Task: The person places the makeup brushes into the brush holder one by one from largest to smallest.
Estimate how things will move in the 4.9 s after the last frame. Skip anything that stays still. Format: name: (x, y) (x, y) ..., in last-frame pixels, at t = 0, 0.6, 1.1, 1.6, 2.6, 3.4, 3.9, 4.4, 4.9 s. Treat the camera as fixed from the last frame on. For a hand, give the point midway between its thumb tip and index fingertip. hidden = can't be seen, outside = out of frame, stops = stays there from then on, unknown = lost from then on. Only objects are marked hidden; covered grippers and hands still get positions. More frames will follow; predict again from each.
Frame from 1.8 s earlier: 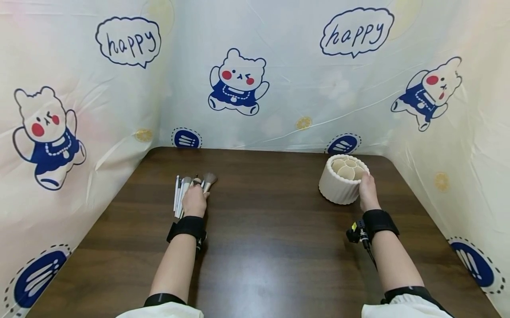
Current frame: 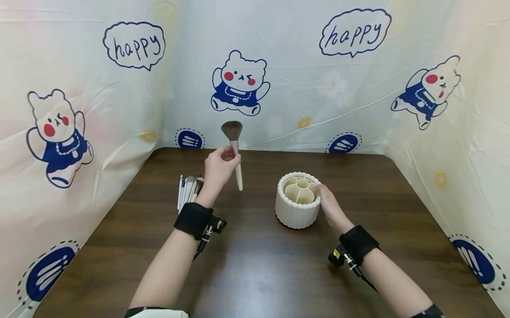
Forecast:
cream ribbed brush holder: (298, 201) (276, 213) stops
large dark fluffy powder brush: (236, 154) (271, 163) (276, 179) (276, 185) (278, 188) (281, 188) (280, 188) (284, 188) (285, 186)
left hand: (230, 153) (267, 166) (271, 189) (270, 196) (269, 199) (270, 200) (269, 200) (272, 200) (254, 181)
right hand: (312, 184) (289, 191) (287, 193) unknown

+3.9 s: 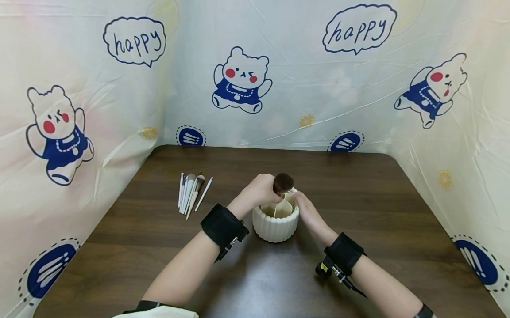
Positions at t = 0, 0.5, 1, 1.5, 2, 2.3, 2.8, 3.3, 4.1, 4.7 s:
tan-tipped brush with dark ferrule: (196, 192) (196, 192) (196, 192) hidden hidden hidden hidden (203, 182) (207, 171) (242, 152)
left hand: (271, 199) (273, 199) (256, 180) (204, 156) (191, 176) (192, 182) (191, 186) (192, 190) (200, 169) (234, 141)

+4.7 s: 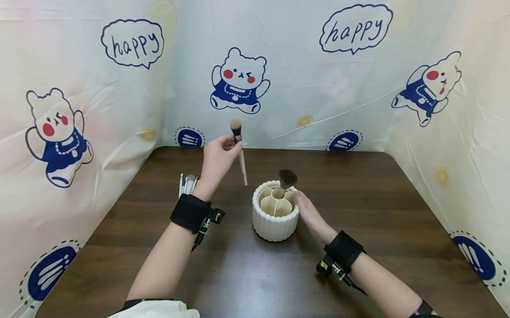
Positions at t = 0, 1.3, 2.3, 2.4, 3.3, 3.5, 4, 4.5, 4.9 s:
tan-tipped brush with dark ferrule: (241, 152) (272, 185) stops
left hand: (232, 142) (263, 192) (260, 192) (261, 192) (240, 171) (219, 156) (179, 168) (177, 182) (181, 187)

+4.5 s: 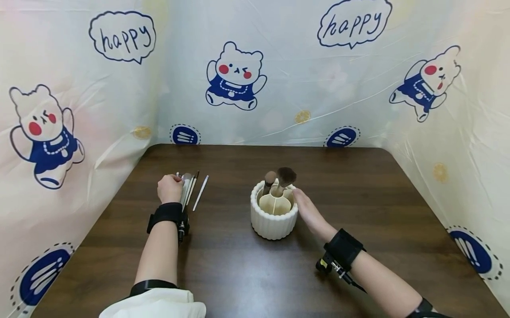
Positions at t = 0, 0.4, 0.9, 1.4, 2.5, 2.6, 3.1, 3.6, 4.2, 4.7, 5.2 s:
pale gray angled blush brush: (186, 186) (186, 182) (188, 183) (187, 185) (257, 154) (265, 163) (274, 187) (274, 194) stops
left hand: (173, 181) (176, 186) (178, 189) (177, 190) (247, 151) (255, 158) (265, 190) (266, 200) (267, 200) (266, 204) (265, 206)

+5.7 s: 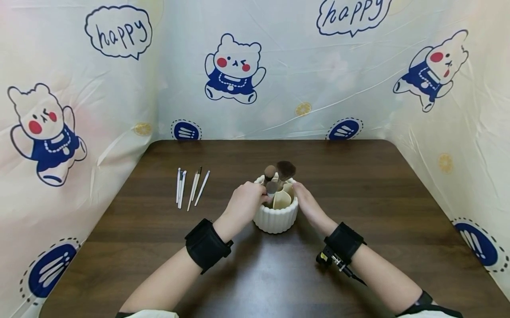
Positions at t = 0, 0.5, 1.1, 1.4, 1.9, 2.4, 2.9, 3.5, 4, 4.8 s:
pale gray angled blush brush: (271, 193) (271, 193) (269, 197) (269, 199) (261, 196) stops
left hand: (263, 201) (262, 201) (259, 202) (254, 197) (246, 193) (248, 191) (247, 196) (245, 189) (246, 191) (247, 197)

